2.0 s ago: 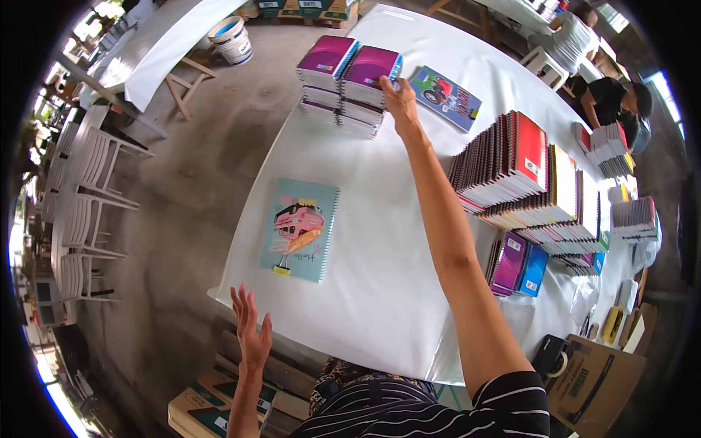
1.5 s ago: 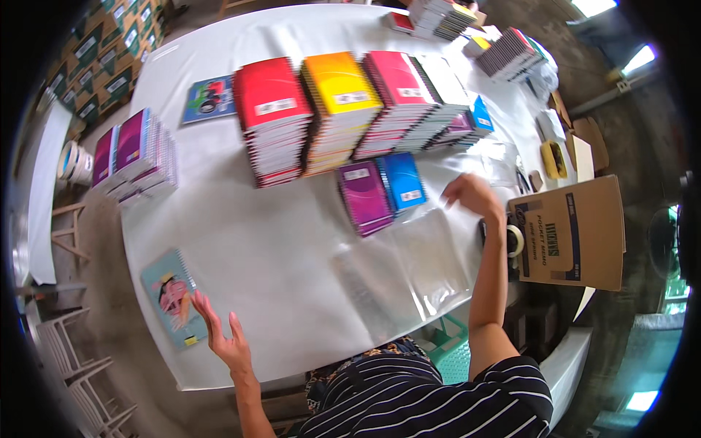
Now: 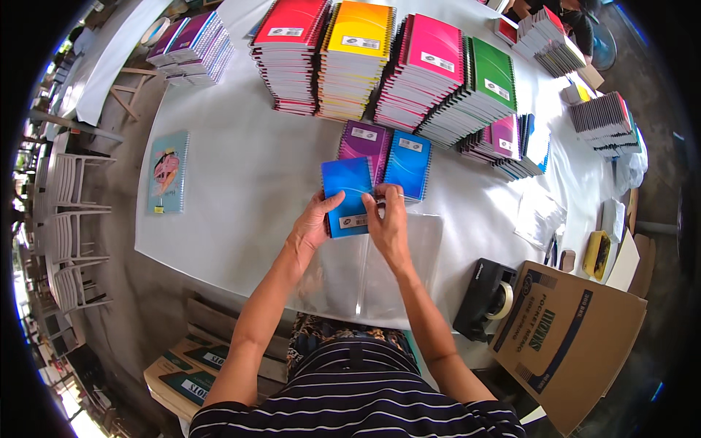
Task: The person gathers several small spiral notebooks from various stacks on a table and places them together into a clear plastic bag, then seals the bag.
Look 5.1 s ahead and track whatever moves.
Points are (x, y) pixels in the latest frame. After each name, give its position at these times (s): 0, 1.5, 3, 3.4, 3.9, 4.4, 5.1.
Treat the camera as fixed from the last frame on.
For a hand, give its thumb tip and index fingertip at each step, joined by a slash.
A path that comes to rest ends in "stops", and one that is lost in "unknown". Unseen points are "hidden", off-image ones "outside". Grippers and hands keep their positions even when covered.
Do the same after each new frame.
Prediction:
red spiral notebook: (294, 20) (278, 146) hidden hidden hidden hidden hidden
yellow spiral notebook: (360, 30) (360, 30) (360, 167) (356, 158) (305, 156) (262, 156) (314, 154)
pink spiral notebook: (435, 48) (435, 48) (388, 136) (390, 159) (394, 199) (309, 164) (343, 146)
green spiral notebook: (493, 74) (493, 74) (493, 74) (492, 72) (359, 193) (290, 190) (319, 197)
purple spiral notebook: (365, 146) (365, 146) (365, 146) (365, 146) (365, 146) (363, 164) (349, 188)
blue spiral notebook: (409, 164) (409, 164) (409, 164) (409, 164) (409, 164) (409, 164) (423, 163)
left hand: (341, 190)/(349, 182) (271, 132)/(294, 130) (346, 146)/(363, 140) (377, 144)/(385, 138) (328, 147)/(372, 161) (272, 170)/(290, 167) (322, 172)/(338, 168)
right hand: (367, 195)/(375, 191) (302, 141)/(287, 120) (418, 178)/(400, 166) (495, 106)/(495, 87) (399, 164)/(375, 155) (359, 196)/(357, 178) (423, 173)/(441, 178)

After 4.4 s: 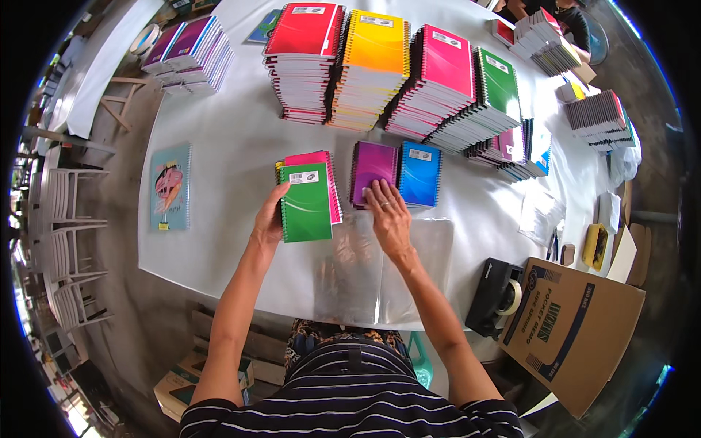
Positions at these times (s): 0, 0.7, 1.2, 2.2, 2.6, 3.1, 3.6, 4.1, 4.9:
yellow spiral notebook: (279, 171) (334, 167) (390, 181) (423, 206) hidden hidden hidden hidden hidden
pink spiral notebook: (323, 175) (359, 157) (408, 175) (435, 195) hidden hidden hidden hidden hidden
green spiral notebook: (306, 203) (335, 209) (376, 213) (404, 237) hidden hidden hidden hidden hidden
purple spiral notebook: (375, 173) (363, 197) (429, 218) (451, 218) hidden hidden hidden hidden hidden
blue spiral notebook: (419, 173) (432, 169) (405, 223) (435, 242) hidden hidden hidden hidden hidden
notebook stack with blue cover: hidden hidden hidden (485, 219) (422, 260) (395, 256) (390, 258) (380, 261) (384, 261)
left hand: (286, 184)/(302, 179) (338, 184)/(351, 178) (378, 198)/(392, 189) (407, 219)/(410, 201) (412, 294)/(409, 216) (386, 273)/(366, 211) (372, 269)/(375, 231) (372, 262)/(368, 252) (327, 263)/(309, 239)
right hand: (372, 205)/(370, 187) (432, 179)/(449, 182) (445, 210)/(451, 217) (496, 227)/(492, 227) (418, 280)/(432, 245) (390, 282)/(415, 232) (388, 274)/(407, 242) (386, 264)/(398, 250) (438, 274)/(451, 278)

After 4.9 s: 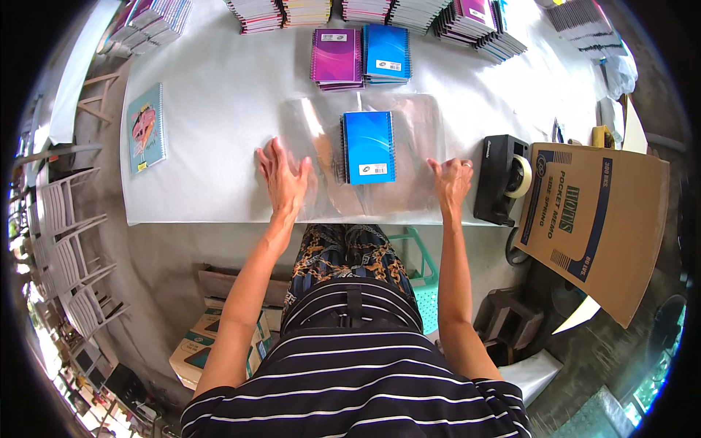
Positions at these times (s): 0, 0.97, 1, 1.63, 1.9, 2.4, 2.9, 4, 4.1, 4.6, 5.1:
clear plastic wrapping sheet: (367, 155) (367, 153) (367, 154) (358, 152) (359, 151) (358, 150) (348, 152) (346, 154) (349, 152) (364, 147) (351, 149)
left hand: (306, 158)/(283, 132) (350, 157)/(335, 132) (351, 158)/(336, 131) (364, 149)/(340, 120) (360, 152)/(335, 128) (360, 153)/(334, 129) (352, 156)/(330, 132) (302, 183)/(301, 155) (301, 182)/(299, 154) (352, 187)/(325, 157) (309, 140)/(286, 126)
right hand: (434, 162)/(450, 166) (438, 179)/(445, 176) (438, 178)/(445, 176) (361, 208)/(355, 196) (404, 167)/(387, 151) (391, 102)/(381, 89) (385, 157)/(372, 148) (378, 169)/(365, 160) (379, 170)/(367, 162) (348, 160)/(360, 159) (351, 161)/(363, 161)

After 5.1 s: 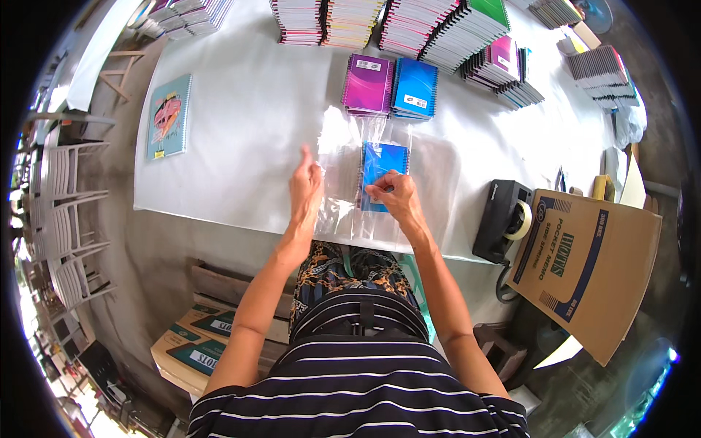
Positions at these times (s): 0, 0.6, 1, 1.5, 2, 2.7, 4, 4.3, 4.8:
clear plastic wrapping sheet: (367, 177) (370, 178) (382, 181) stops
left hand: (328, 162)/(307, 145) (338, 184)/(342, 155) (369, 177)/(414, 159) (371, 171)/(387, 175) (374, 169)/(395, 173) (375, 170)/(418, 136) (373, 168)/(427, 129) (378, 165)/(427, 127) (375, 170)/(424, 130)
right hand: (365, 188)/(376, 190) (367, 187)/(375, 191) (372, 185)/(376, 190) (389, 197)/(387, 194) (401, 213)/(374, 188) (399, 211)/(374, 186) (454, 226)/(463, 227) (379, 177)/(390, 176) (379, 182)/(405, 183)

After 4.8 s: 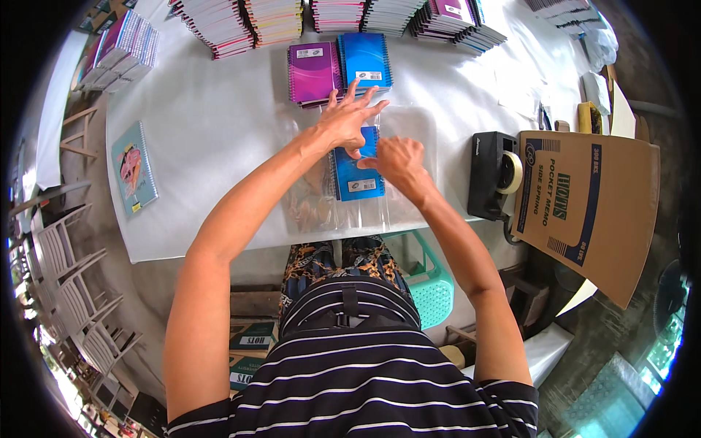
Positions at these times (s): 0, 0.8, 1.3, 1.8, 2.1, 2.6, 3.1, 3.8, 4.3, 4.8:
notebook stack with blue cover: (357, 163) (373, 174) (387, 155) (391, 145) stops
clear plastic wrapping sheet: (357, 168) (373, 167) (389, 155) (391, 145) stops
left hand: (349, 156)/(389, 101) (354, 188)/(336, 141) (359, 176)/(350, 144) (375, 168)/(382, 151) (380, 155)/(390, 137) (381, 151)/(391, 141) (360, 172)/(392, 143) (365, 176)/(373, 123) (371, 171)/(388, 155) (381, 152)/(392, 128)
right hand: (357, 167)/(383, 161) (369, 192)/(403, 145) (395, 181)/(425, 142) (391, 169)/(397, 155) (398, 153)/(404, 143) (399, 151)/(398, 139) (428, 173)/(403, 157) (448, 194)/(462, 175) (389, 175)/(394, 160) (397, 156)/(402, 148)

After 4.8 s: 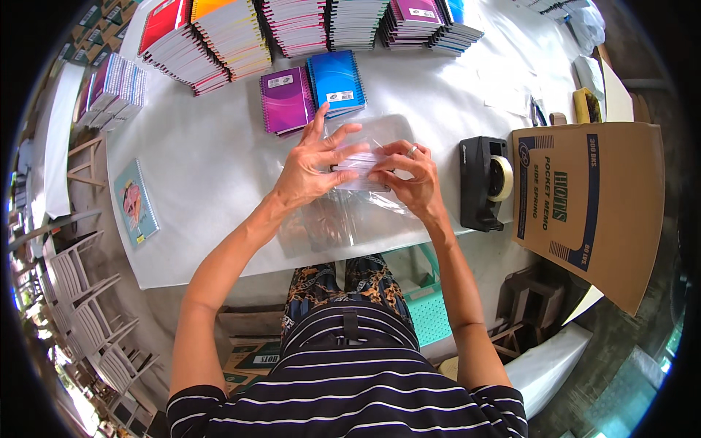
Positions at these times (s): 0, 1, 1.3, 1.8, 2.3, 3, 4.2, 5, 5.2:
left hand: (355, 176)/(363, 150) (333, 197)/(371, 166) (334, 192)/(372, 170) (328, 190)/(370, 169) (337, 188)/(372, 169) (366, 188)/(387, 155) (318, 211)/(288, 156) (338, 166)/(319, 107) (329, 155)/(327, 108)
right hand: (374, 177)/(377, 168) (406, 192)/(372, 179) (510, 218)/(513, 216) (493, 239)/(488, 237) (391, 190)/(380, 198) (365, 199)/(359, 205) (358, 197)/(370, 149) (400, 183)/(395, 181) (405, 176)/(401, 179)

